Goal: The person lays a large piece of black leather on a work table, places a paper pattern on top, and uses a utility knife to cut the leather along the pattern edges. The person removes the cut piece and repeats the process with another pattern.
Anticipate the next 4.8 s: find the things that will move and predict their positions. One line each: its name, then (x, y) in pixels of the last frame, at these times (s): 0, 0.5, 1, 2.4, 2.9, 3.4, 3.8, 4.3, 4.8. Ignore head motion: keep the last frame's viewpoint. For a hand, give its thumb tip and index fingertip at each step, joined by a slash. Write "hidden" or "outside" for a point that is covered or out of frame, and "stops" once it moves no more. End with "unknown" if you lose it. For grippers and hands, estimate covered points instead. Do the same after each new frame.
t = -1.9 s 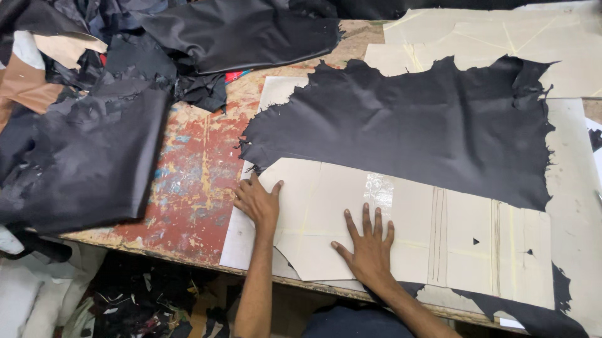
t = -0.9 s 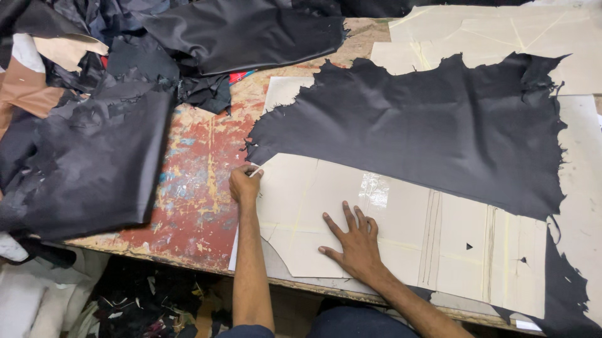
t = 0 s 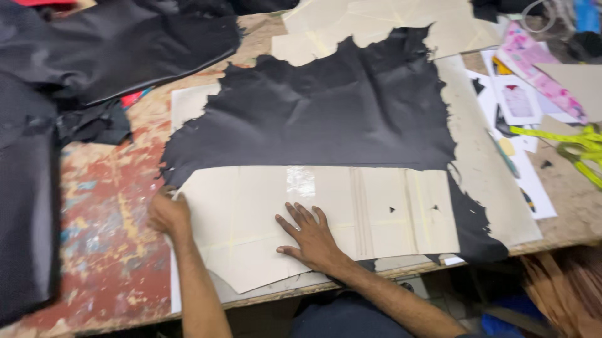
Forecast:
long cardboard pattern: (315, 218) (312, 223) (304, 222) (277, 222) (277, 222) (277, 222) (278, 220) (250, 180) (254, 176)
teal utility knife: (505, 158) (505, 158) (505, 158) (485, 146) (472, 182) (463, 223) (454, 222) (449, 227) (415, 188)
left hand: (182, 193)/(173, 187) (170, 197)/(171, 183) (164, 198)/(166, 183) (376, 200)/(373, 167) (378, 188)/(377, 171) (379, 190)/(380, 173) (379, 187)/(380, 173) (325, 115)/(331, 103) (387, 178)/(403, 163)
right hand: (280, 249)/(281, 216) (362, 224)/(373, 198) (357, 219)/(366, 194) (469, 152)/(479, 147) (459, 189)/(468, 179) (447, 230)/(459, 213) (441, 232)/(453, 215) (437, 234)/(447, 217) (405, 199)/(410, 184)

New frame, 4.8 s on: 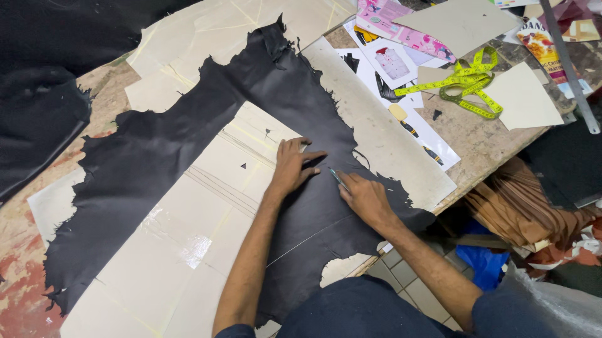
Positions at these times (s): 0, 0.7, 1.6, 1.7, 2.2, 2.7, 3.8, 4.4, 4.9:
long cardboard pattern: (183, 235) (187, 238) (187, 238) (187, 238) (187, 238) (188, 245) (164, 243) (168, 231) (165, 212)
teal utility knife: (340, 180) (332, 175) (404, 168) (396, 159) (429, 179) stops
tapered black leather panel: (301, 216) (301, 216) (312, 215) (309, 217) (307, 231) (393, 162) (385, 141) (435, 44) (440, 43)
left hand: (318, 174)/(325, 154) (322, 170)/(330, 158) (324, 180)/(313, 169) (326, 182)/(317, 174) (276, 197)/(272, 196) (271, 235)/(252, 207) (158, 296)/(126, 321) (136, 317)/outside (141, 286)/(135, 295)
right hand: (340, 188)/(338, 172) (335, 182)/(332, 170) (395, 177)/(400, 158) (375, 186)/(381, 161) (365, 166)/(364, 173) (482, 115)/(485, 119) (443, 69)/(439, 68) outside (367, 155)/(356, 139)

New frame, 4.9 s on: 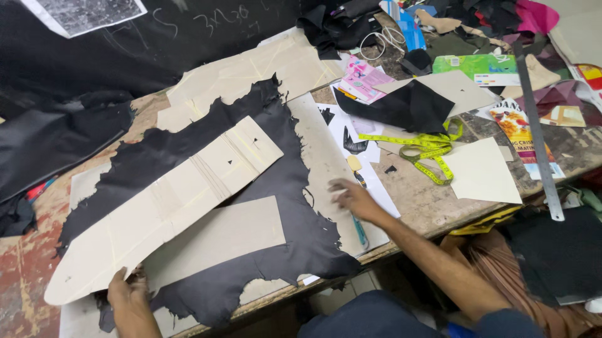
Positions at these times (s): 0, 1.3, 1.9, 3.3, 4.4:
long cardboard pattern: (162, 208) outside (553, 38) (553, 38) hidden
teal utility knife: (359, 228) (359, 228) (359, 228) (302, 188) (326, 246)
left hand: (118, 261)/(115, 268) outside (374, 328)/(377, 297) (145, 302)/(118, 304) (201, 286)/(174, 271)
right hand: (337, 197)/(332, 181) outside (490, 95)/(488, 87) (315, 188)/(311, 186) (332, 254)/(341, 251)

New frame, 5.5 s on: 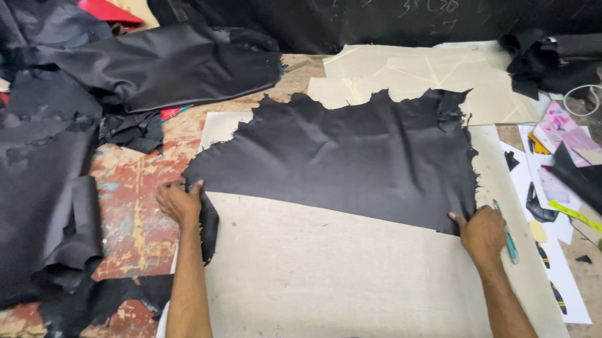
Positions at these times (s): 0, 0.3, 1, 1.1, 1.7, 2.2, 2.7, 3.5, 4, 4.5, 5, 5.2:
large black leather hide: (348, 160) (342, 159) (354, 240) (354, 240) (364, 241) (364, 238) (389, 241) stops
tapered black leather panel: (578, 178) (578, 178) (578, 178) (578, 178) (578, 178) (578, 178) (578, 178) (578, 178) (579, 190) outside (528, 317) (533, 318)
left hand: (201, 182)/(180, 180) (182, 183)/(172, 181) (165, 304)/(155, 307) (167, 305)/(158, 310) (154, 309)/(147, 313) (270, 304)/(263, 276) (277, 211)/(246, 199) (413, 285)/(392, 245) (304, 263)/(264, 263) (532, 302)/(504, 260) (523, 329)/(519, 312) (523, 330)/(511, 313)
right hand: (453, 213)/(482, 216) (464, 213)/(475, 212) (507, 307)/(505, 286) (504, 303)/(508, 286) (259, 281)/(277, 239) (185, 337)/(174, 290) (413, 209)/(418, 181) (469, 195)/(466, 171) (542, 213)/(563, 193) (601, 235)/(591, 216) (532, 333)/(495, 278) (528, 333)/(493, 283)

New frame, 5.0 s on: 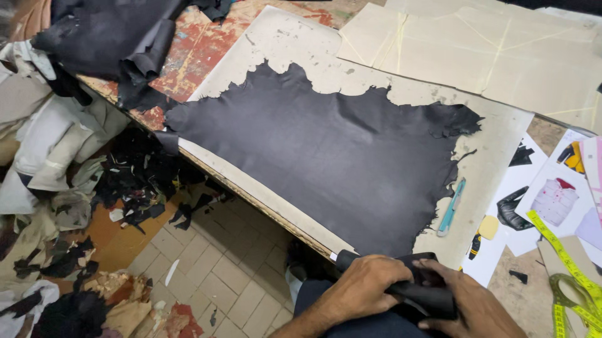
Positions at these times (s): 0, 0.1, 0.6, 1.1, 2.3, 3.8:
tapered black leather panel: (409, 286) (413, 291) (415, 273) hidden (304, 166) (324, 160)
left hand: (400, 294)/(406, 280) (394, 289)/(395, 271) (338, 281)/(342, 266) (401, 302)/(406, 290) (288, 187)/(279, 166) (220, 155)/(205, 145)
right hand: (422, 322)/(423, 262) (423, 325)/(422, 270) (505, 276)/(507, 251) unknown

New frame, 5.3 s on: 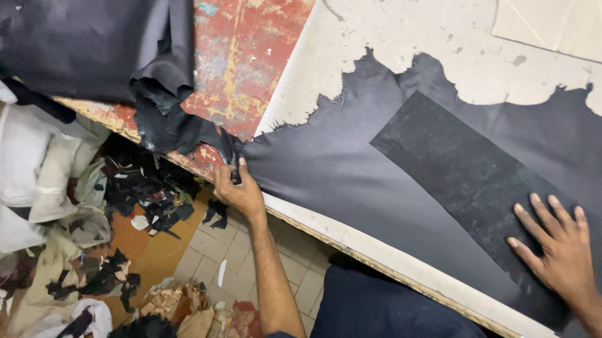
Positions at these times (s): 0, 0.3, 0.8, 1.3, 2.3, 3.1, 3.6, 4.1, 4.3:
large black leather hide: (433, 183) (418, 166) (438, 156) (458, 167) (478, 187) stops
tapered black leather panel: (489, 192) (490, 185) (438, 216) (428, 195) (396, 198) (372, 187) (374, 189) (389, 195) (403, 196)
left hand: (243, 160)/(238, 173) (247, 164)/(242, 177) (249, 158)/(242, 171) (250, 148)/(242, 157) (339, 185)/(296, 155) (311, 184)/(271, 153) (309, 182)/(269, 151) (315, 174)/(277, 147) (322, 172)/(290, 152)
right hand: (510, 243)/(520, 210) (515, 243)/(528, 216) (452, 247)/(444, 213) (423, 224)/(415, 192) (406, 220)/(406, 189) (434, 284)/(445, 266) (440, 291)/(449, 271) (492, 290)/(494, 277) (466, 274)/(467, 259)

